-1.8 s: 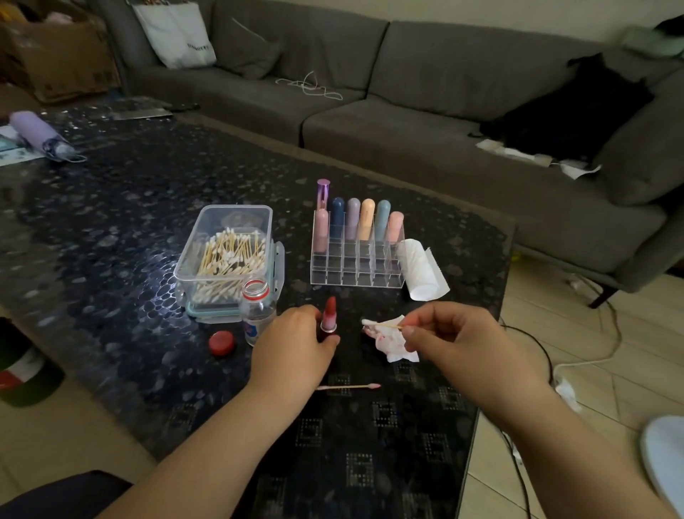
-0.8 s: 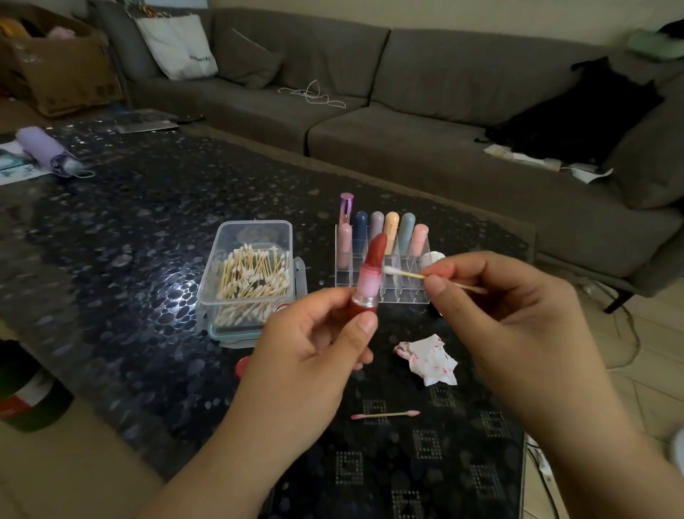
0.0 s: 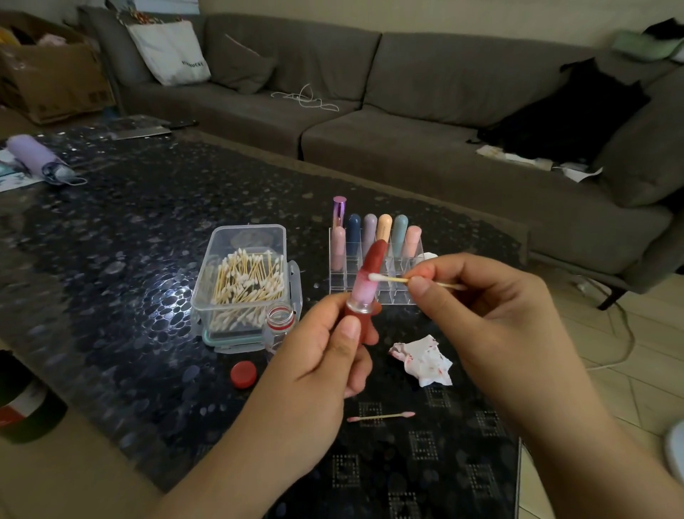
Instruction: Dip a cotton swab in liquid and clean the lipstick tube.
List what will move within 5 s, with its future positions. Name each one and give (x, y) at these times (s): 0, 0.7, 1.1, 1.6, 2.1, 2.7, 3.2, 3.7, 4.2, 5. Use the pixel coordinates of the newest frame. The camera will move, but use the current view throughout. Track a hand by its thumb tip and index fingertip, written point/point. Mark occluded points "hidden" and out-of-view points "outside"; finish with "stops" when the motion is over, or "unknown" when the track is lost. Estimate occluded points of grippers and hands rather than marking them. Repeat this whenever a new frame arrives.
red lipstick tube: (364, 290) (369, 290) (370, 289) (374, 293) (372, 293) (370, 294) (371, 293) (372, 295) (371, 296) (374, 301)
left hand: (358, 305)/(392, 311) (371, 316)/(388, 320) (364, 318)/(394, 323) (362, 314)/(410, 323) (372, 321)/(387, 331) (391, 322)/(396, 323) (375, 325)/(410, 329) (381, 329)/(386, 331) (375, 328)/(402, 335) (381, 321)/(394, 332)
right hand: (403, 284)/(396, 288) (409, 284)/(397, 288) (411, 284)/(399, 288) (414, 286)/(403, 290) (416, 284)/(405, 291) (415, 287)/(404, 293) (415, 287)/(405, 293) (415, 286)/(406, 292) (420, 283)/(412, 291) (412, 288)/(404, 297)

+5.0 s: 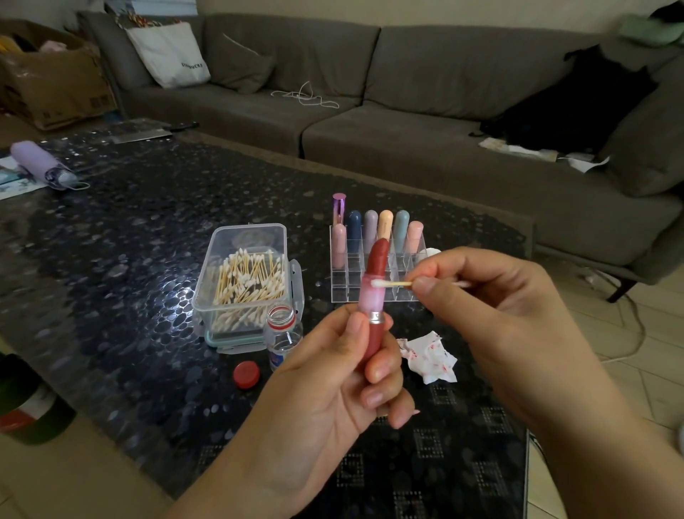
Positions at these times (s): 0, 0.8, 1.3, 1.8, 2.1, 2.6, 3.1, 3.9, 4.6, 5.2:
red lipstick tube: (372, 299) (362, 296) (364, 292) (359, 288) (357, 286) (362, 291) (360, 292) (358, 284) (366, 294) (365, 289)
wooden cotton swab: (418, 284) (405, 299) (416, 284) (410, 297) (406, 297) (408, 290) (405, 289) (406, 285) (410, 282) (398, 295)
left hand: (378, 319)/(393, 330) (357, 316)/(407, 316) (366, 327)/(399, 312) (379, 332)/(371, 318) (392, 321)/(395, 312) (352, 314)/(394, 311) (368, 321)/(374, 313) (379, 335)/(381, 301) (390, 348)/(374, 308) (380, 313)/(397, 299)
right hand: (410, 284)/(403, 294) (397, 302)/(390, 304) (404, 291)/(397, 296) (389, 296)/(394, 313) (390, 303)/(387, 303) (393, 292)/(393, 303) (393, 295)/(390, 307) (397, 290)/(391, 301) (397, 286)/(396, 300) (383, 298)/(381, 304)

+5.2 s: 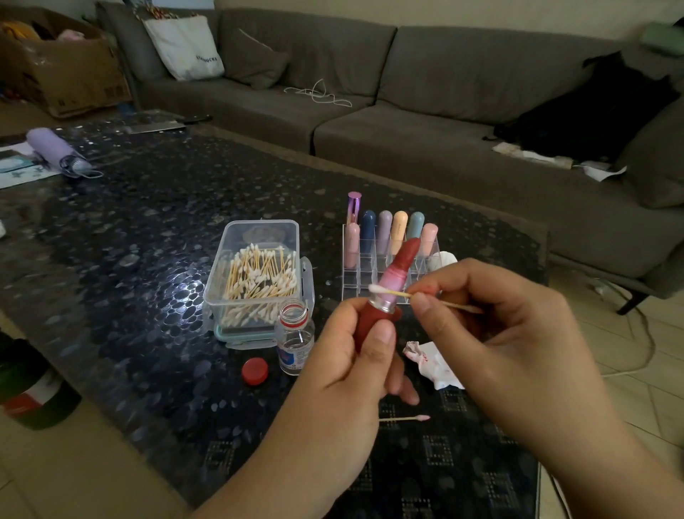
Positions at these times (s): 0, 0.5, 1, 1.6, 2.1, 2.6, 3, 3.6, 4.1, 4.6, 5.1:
red lipstick tube: (388, 291) (389, 291) (381, 293) (386, 287) (380, 278) (382, 284) (386, 281) (388, 290) (392, 284) (392, 288) (392, 295)
wooden cotton swab: (423, 299) (436, 287) (433, 288) (424, 299) (429, 294) (429, 299) (427, 300) (435, 297) (440, 297) (437, 300) (433, 302)
left hand: (404, 317)/(419, 302) (385, 325)/(403, 308) (388, 330)/(387, 308) (380, 319)/(379, 307) (360, 307)/(385, 310) (373, 313)/(420, 317) (401, 315)/(418, 311) (387, 314)/(424, 330) (408, 333)/(407, 324) (397, 323)/(426, 317) (385, 324)/(425, 327)
right hand: (408, 301)/(406, 307) (425, 289)/(419, 299) (425, 292)/(414, 303) (413, 303)/(405, 311) (418, 299)/(407, 308) (406, 303)/(410, 324) (416, 301)/(408, 312) (423, 298)/(419, 307) (430, 299)/(424, 313) (422, 303)/(421, 314) (420, 302)/(414, 316)

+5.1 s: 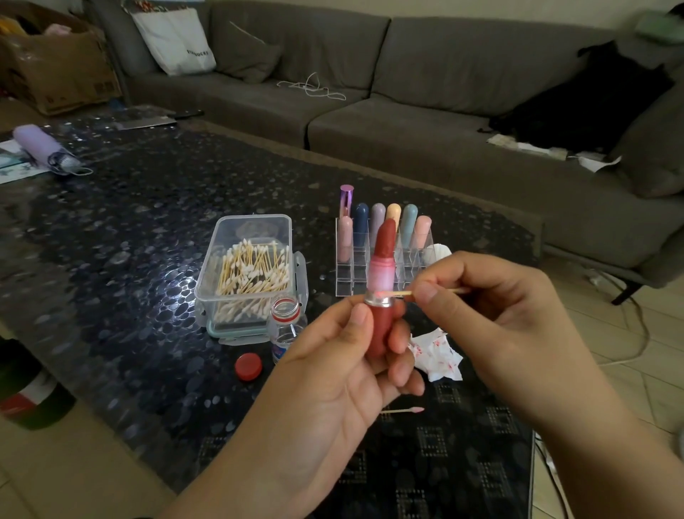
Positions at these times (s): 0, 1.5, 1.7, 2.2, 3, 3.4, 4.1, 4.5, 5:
red lipstick tube: (381, 287) (382, 285) (382, 284) (379, 283) (386, 292) (385, 280) (385, 276) (387, 279) (381, 271)
wooden cotton swab: (421, 292) (427, 293) (437, 290) (439, 291) (427, 291) (425, 296) (429, 290) stops
left hand: (373, 315)/(414, 318) (387, 312)/(423, 313) (378, 305)/(423, 319) (366, 303)/(418, 321) (389, 320)/(426, 303) (400, 337)/(410, 303) (375, 306)/(398, 283) (396, 335)/(391, 290) (389, 308)/(395, 284)
right hand: (408, 293)/(403, 307) (411, 297)/(412, 309) (430, 288)/(424, 302) (426, 288)/(426, 302) (412, 292)/(410, 306) (413, 299)/(411, 311) (420, 292)/(412, 303) (414, 292)/(413, 303) (416, 298)/(411, 300)

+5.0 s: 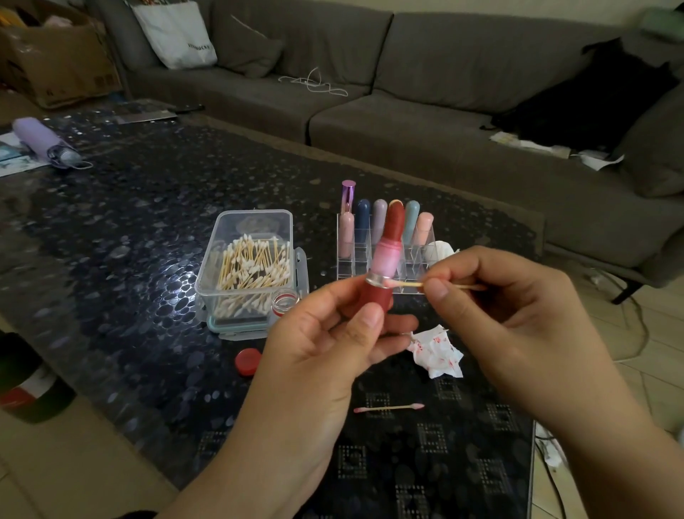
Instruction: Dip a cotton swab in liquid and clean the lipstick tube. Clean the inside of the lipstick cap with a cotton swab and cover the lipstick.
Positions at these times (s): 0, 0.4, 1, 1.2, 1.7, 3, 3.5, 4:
red lipstick tube: (384, 265) (388, 268) (395, 274) (380, 274) (387, 314) (381, 329) stops
wooden cotton swab: (431, 285) (435, 286) (436, 293) (455, 293) (518, 313) (440, 358) (421, 372) (440, 349)
red lipstick cap: hidden hidden hidden hidden hidden hidden (333, 378) (365, 355)
left hand: (392, 303)/(398, 279) (387, 313)/(403, 280) (396, 319)/(409, 288) (389, 314)/(395, 292) (394, 338)/(396, 324) (373, 355)/(368, 321) (339, 375)/(336, 359) (371, 358)/(398, 344)
right hand: (420, 293)/(414, 295) (423, 293)/(417, 295) (423, 288)/(414, 307) (446, 280)/(437, 305) (511, 303)/(502, 323) (437, 344)/(431, 357) (412, 360)/(406, 370) (427, 351)/(425, 364)

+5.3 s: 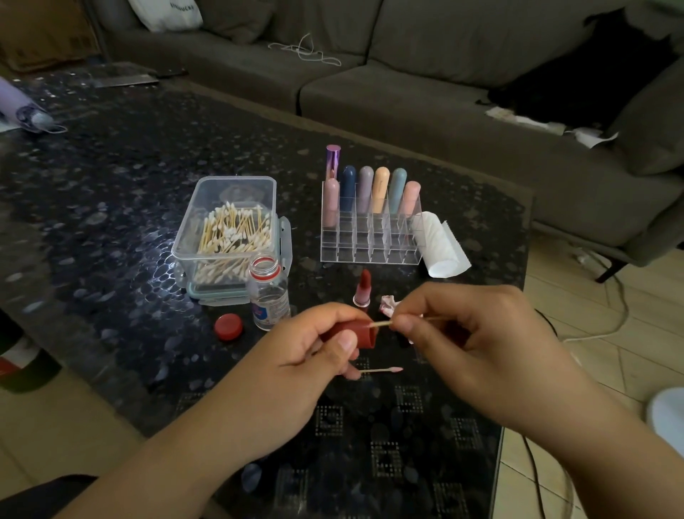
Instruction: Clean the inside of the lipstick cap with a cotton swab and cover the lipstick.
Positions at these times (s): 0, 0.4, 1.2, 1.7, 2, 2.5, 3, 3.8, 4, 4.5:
red lipstick tube: (362, 292) (362, 292) (362, 292) (362, 292) (362, 292) (360, 296) (376, 286) (404, 330) (403, 307) (402, 334)
wooden cotton swab: (401, 322) (400, 340) (413, 326) (382, 353) (379, 352) (375, 353) (375, 353) hidden hidden hidden
red lipstick cap: (354, 334) (347, 328) (325, 315) (325, 332) (327, 332) (322, 334) (321, 329) hidden hidden hidden
left hand: (357, 335)/(388, 319) (354, 332)/(386, 321) (337, 314)/(356, 307) (331, 331)/(336, 310) (334, 332)/(335, 314) (332, 332)/(326, 308) (372, 329)/(351, 296) (407, 353)/(437, 378) (403, 338)/(415, 318) (397, 339)/(435, 371)
right hand: (390, 332)/(393, 343) (388, 349)/(387, 362) (402, 326)/(400, 331) (380, 348)/(373, 351) (372, 347)/(369, 349) (351, 297)/(369, 271) (357, 287)/(368, 282) (393, 332)/(386, 323) (377, 303)/(395, 313) (410, 318)/(385, 311)

